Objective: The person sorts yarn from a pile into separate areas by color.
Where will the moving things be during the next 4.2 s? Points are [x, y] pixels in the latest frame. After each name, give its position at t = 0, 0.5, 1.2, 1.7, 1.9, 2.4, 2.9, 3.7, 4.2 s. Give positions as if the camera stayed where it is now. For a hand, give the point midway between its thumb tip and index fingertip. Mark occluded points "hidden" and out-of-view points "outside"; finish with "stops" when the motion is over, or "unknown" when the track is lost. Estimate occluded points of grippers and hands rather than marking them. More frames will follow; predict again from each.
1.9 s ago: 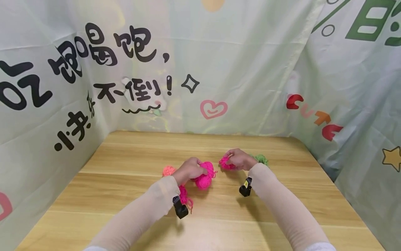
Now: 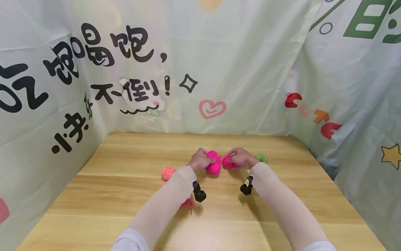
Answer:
left hand: [215, 159] [216, 158] [219, 158] [219, 158] [219, 158] [220, 157] [215, 152] [198, 152] [185, 160]
right hand: [231, 161] [231, 159] [231, 160] [231, 160] [231, 160] [232, 159] [235, 154] [226, 152] [208, 167]

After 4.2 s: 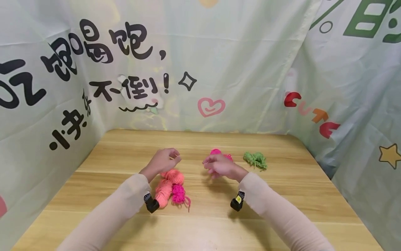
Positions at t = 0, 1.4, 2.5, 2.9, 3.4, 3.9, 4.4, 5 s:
small magenta yarn bundle with loose tail: [179, 195] [179, 195] [177, 193] [177, 193] [178, 193] [183, 192] [184, 192] [187, 191]
left hand: [183, 158] [176, 184] stops
right hand: [207, 165] [184, 191] [177, 197] [180, 197] [182, 194] [185, 191] stops

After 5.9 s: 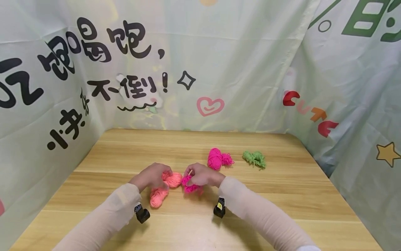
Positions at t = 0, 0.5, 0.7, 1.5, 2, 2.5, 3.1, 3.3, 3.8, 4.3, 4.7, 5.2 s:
small magenta yarn bundle with loose tail: [190, 184] [190, 179] [191, 176] [194, 167] [196, 162] [196, 162] [197, 163] [198, 164] stops
left hand: [172, 185] [171, 185] [171, 185] [172, 186] [172, 186] [172, 186] [172, 186] [172, 187] [170, 188] [170, 189] [170, 185] [164, 180]
right hand: [188, 183] [189, 178] [190, 175] [194, 164] [197, 160] [198, 158] [202, 160] [204, 161] [203, 161] [205, 159] [200, 154] [189, 156]

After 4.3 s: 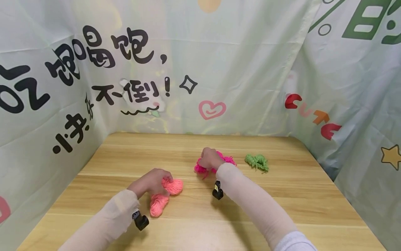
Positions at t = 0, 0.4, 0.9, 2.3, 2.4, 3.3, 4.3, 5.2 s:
coral yarn skein: [159, 204] [159, 204] [159, 204] [159, 202] [159, 202] [158, 200] [156, 189] [153, 178]
twisted coral yarn skein: [173, 186] [172, 185] [172, 185] [172, 185] [173, 185] [180, 189] stops
left hand: [172, 192] [172, 187] [167, 183] [163, 199] [163, 199] [163, 196] [159, 185] [156, 174]
right hand: [207, 162] [202, 157] [191, 159] [176, 185] [178, 185] [186, 189] [186, 186] [183, 187]

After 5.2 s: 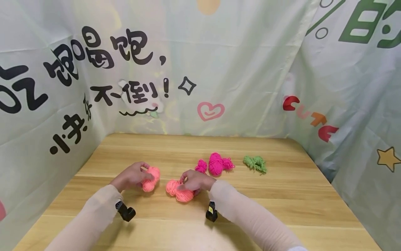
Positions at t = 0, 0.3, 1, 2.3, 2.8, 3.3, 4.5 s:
coral yarn skein: [151, 179] [151, 176] [150, 171] stops
twisted coral yarn skein: [180, 191] [180, 191] [179, 191] [172, 177] [168, 170] [165, 170] [160, 170]
left hand: [154, 175] [154, 173] [153, 169] [149, 168] stops
right hand: [182, 188] [181, 189] [181, 190] [174, 174] [171, 168] [168, 168] [167, 165]

